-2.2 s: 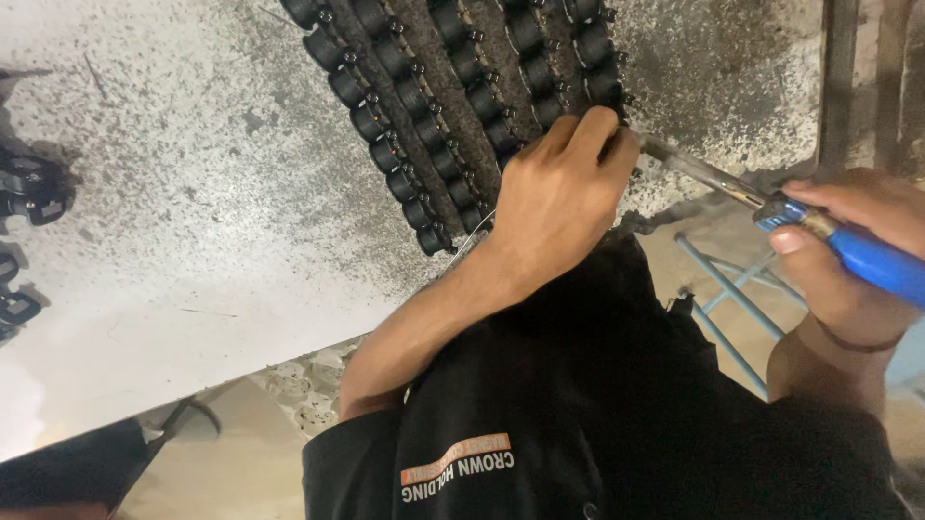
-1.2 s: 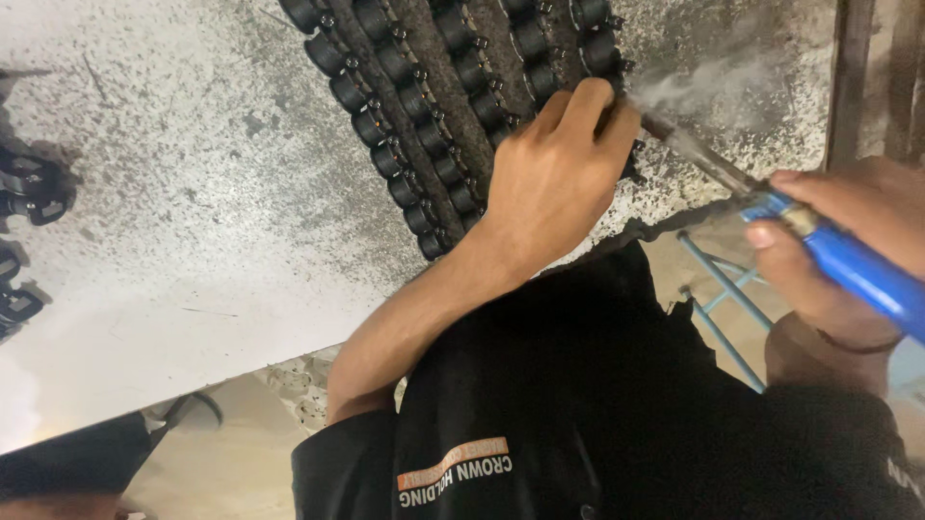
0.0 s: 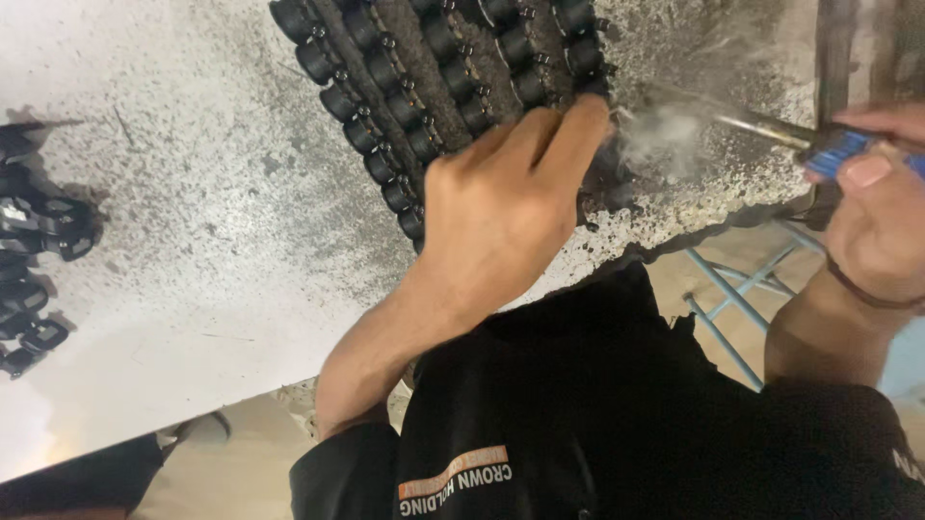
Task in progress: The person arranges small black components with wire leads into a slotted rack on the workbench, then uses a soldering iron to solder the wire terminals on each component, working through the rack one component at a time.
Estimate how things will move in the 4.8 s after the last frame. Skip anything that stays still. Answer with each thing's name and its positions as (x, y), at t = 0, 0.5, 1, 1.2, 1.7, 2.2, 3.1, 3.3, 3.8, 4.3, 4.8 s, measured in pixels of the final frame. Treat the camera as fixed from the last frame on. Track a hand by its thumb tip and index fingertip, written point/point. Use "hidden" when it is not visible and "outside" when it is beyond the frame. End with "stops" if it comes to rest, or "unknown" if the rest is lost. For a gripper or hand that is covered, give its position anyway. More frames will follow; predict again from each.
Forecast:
blue-handled soldering iron: (824, 149) (796, 140) (813, 104) (794, 101) (832, 75) (809, 45) outside outside outside outside outside
thin solder wire: hidden hidden (395, 341) (415, 324) (415, 324) (416, 324) (411, 318) (411, 324) (400, 308) (415, 306) (395, 304)
left hand: (550, 159)/(591, 119) (573, 105)/(594, 74) (546, 62)/(576, 26) (549, 59)/(580, 18) (533, 69)/(567, 21) (552, 27)/(573, 2) outside outside outside outside outside
right hand: (852, 158)/(845, 128) (805, 155)/(817, 127) (864, 117)/(838, 103) (830, 127)/(827, 104) (863, 87)/(851, 46) (842, 64)/(834, 37) outside (821, 21)/outside outside outside outside

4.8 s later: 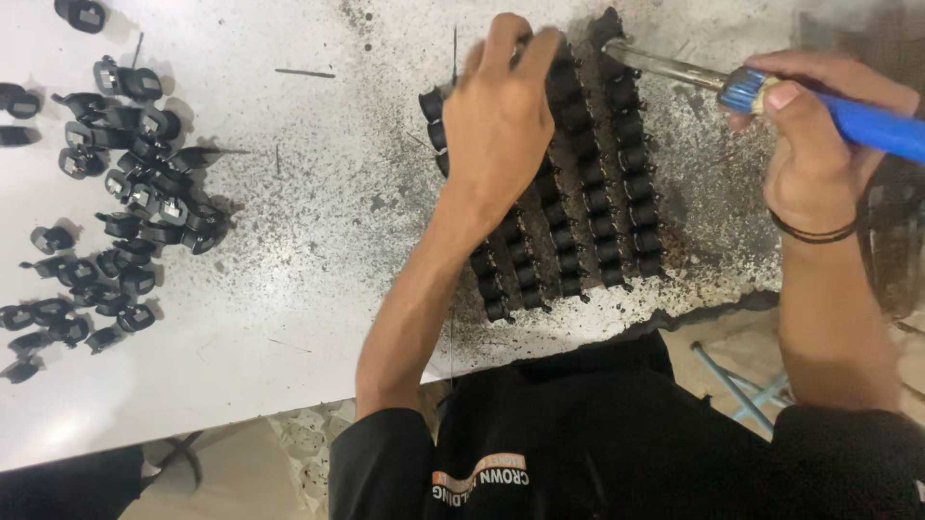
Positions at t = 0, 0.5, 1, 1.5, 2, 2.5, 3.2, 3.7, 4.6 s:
blue-handled soldering iron: (759, 92) (733, 86) (767, 101) (762, 136) (744, 94) (734, 92) (750, 134) (738, 118) (737, 165)
thin solder wire: (452, 335) (459, 342) (451, 347) (451, 346) (452, 345) (455, 343) (453, 348) (456, 349) (452, 358)
left hand: (522, 68)/(541, 24) (547, 92)/(561, 73) (549, 33)/(541, 11) (554, 50)/(563, 16) (539, 60)/(547, 45) (550, 63)/(555, 53) (554, 95)/(561, 83) (563, 101)/(575, 74) (560, 129)/(579, 106)
right hand: (773, 88)/(755, 77) (735, 75)/(729, 63) (795, 96)/(783, 81) (758, 124)/(753, 97) (742, 82)/(737, 67) (718, 81)/(719, 62) (736, 123)/(739, 101) (712, 114)/(724, 89) (710, 156)/(721, 129)

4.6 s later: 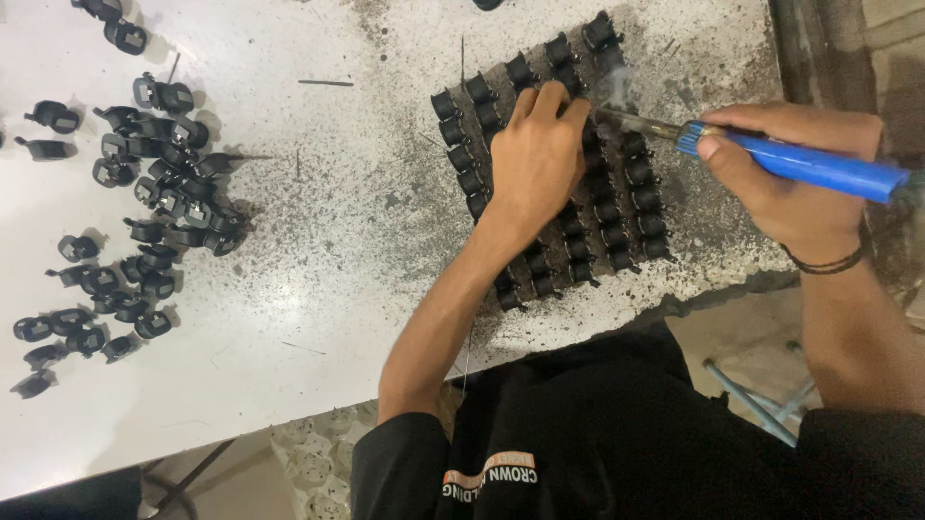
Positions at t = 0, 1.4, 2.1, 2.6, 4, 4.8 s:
blue-handled soldering iron: (730, 146) (738, 169) (758, 209) (736, 206) (760, 277) (737, 283)
left hand: (561, 132)/(578, 109) (583, 143)/(586, 131) (579, 178)/(588, 167) (590, 184)/(597, 160) (586, 240)/(595, 220) (609, 239)/(614, 212)
right hand: (704, 139)/(712, 114) (716, 160)/(723, 140) (758, 200)/(759, 183) (732, 204)/(738, 184) (761, 264)/(758, 248) (708, 278)/(718, 247)

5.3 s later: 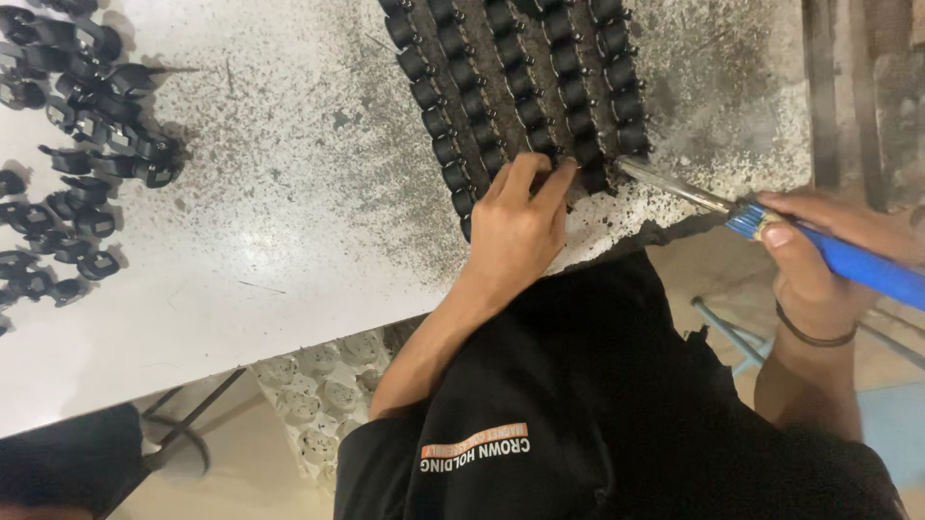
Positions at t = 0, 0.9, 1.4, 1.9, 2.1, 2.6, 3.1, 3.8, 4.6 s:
blue-handled soldering iron: (766, 225) (777, 228) (763, 267) (741, 267) (788, 250) (708, 281) (704, 284) (690, 289) (699, 255)
left hand: (557, 193)/(571, 162) (544, 197)/(557, 169) (585, 213)/(595, 192) (596, 207)/(613, 179) (526, 212)/(545, 188) (533, 230)/(545, 204) (547, 235)/(560, 206) (550, 222)/(564, 194) (543, 206)/(558, 176)
right hand: (769, 216)/(769, 199) (783, 217)/(782, 199) (756, 257)/(764, 238) (732, 260)/(749, 236) (793, 240)/(796, 225) (700, 276)/(708, 253) (690, 274)/(702, 253) (669, 288)/(680, 259) (678, 243)/(695, 218)

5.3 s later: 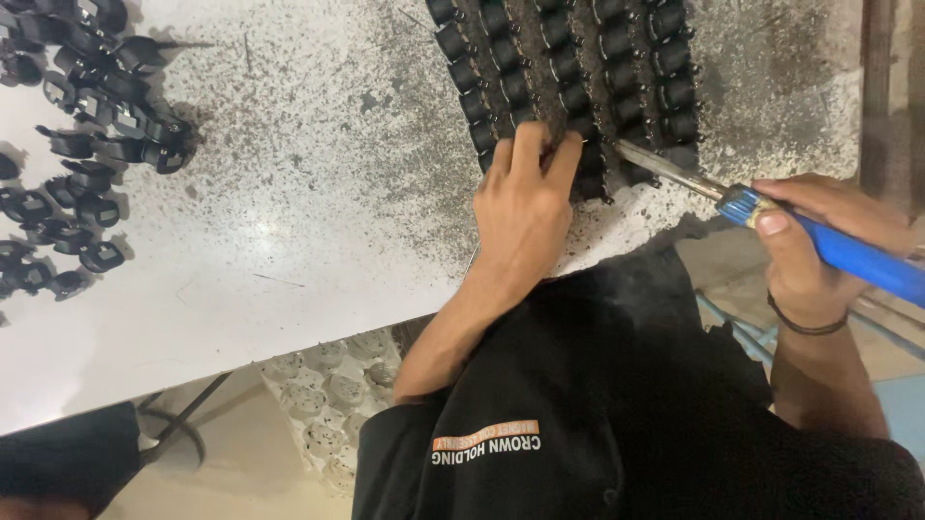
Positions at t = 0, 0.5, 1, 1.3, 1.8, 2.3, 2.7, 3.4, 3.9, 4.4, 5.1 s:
blue-handled soldering iron: (766, 217) (730, 224) (764, 166) (753, 158) (769, 129) (746, 118) (709, 143) (753, 76) (719, 79) (755, 33) (725, 31)
thin solder wire: (474, 254) (492, 248) (465, 219) hidden hidden hidden hidden hidden hidden hidden hidden
left hand: (555, 174)/(574, 132) (583, 185)/(600, 136) (543, 140)/(569, 97) (565, 131)/(581, 104) (540, 122)/(556, 94) (554, 100)/(572, 69) (565, 105)/(578, 74) (547, 64)/(563, 32) (564, 56)/(564, 34) (522, 17)/outside (555, 28)/outside
right hand: (766, 205)/(768, 189) (701, 229)/(708, 214) (773, 159)/(777, 148) (753, 155)/(758, 134) (750, 131)/(758, 114) (751, 122)/(762, 98) (690, 145)/(715, 114) (772, 84)/(772, 62) (707, 82)/(724, 48) (766, 37)/(773, 6) (721, 41)/(722, 6)

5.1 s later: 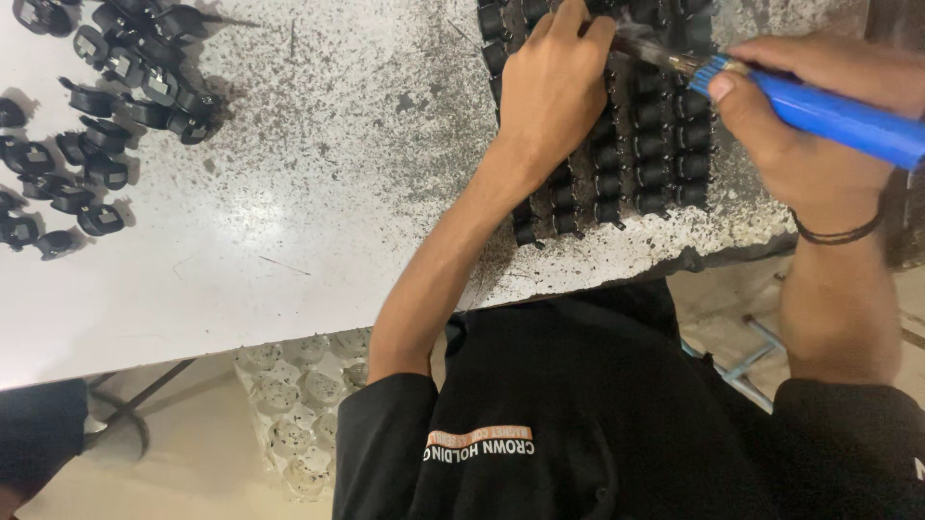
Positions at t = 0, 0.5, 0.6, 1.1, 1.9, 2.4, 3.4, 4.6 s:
blue-handled soldering iron: (744, 88) (773, 49) (771, 46) (759, 34) outside outside (739, 2) outside
thin solder wire: hidden (471, 282) (477, 255) (485, 276) (465, 282) (461, 280) (455, 276) (460, 271)
left hand: (583, 63)/(602, 29) (558, 13)/outside (559, 23)/outside (569, 38)/outside outside outside (514, 6)/outside (533, 3)/outside
right hand: (740, 96)/(745, 66) (787, 59)/(785, 34) (785, 59)/(785, 31) (772, 45)/(771, 21) outside outside outside outside

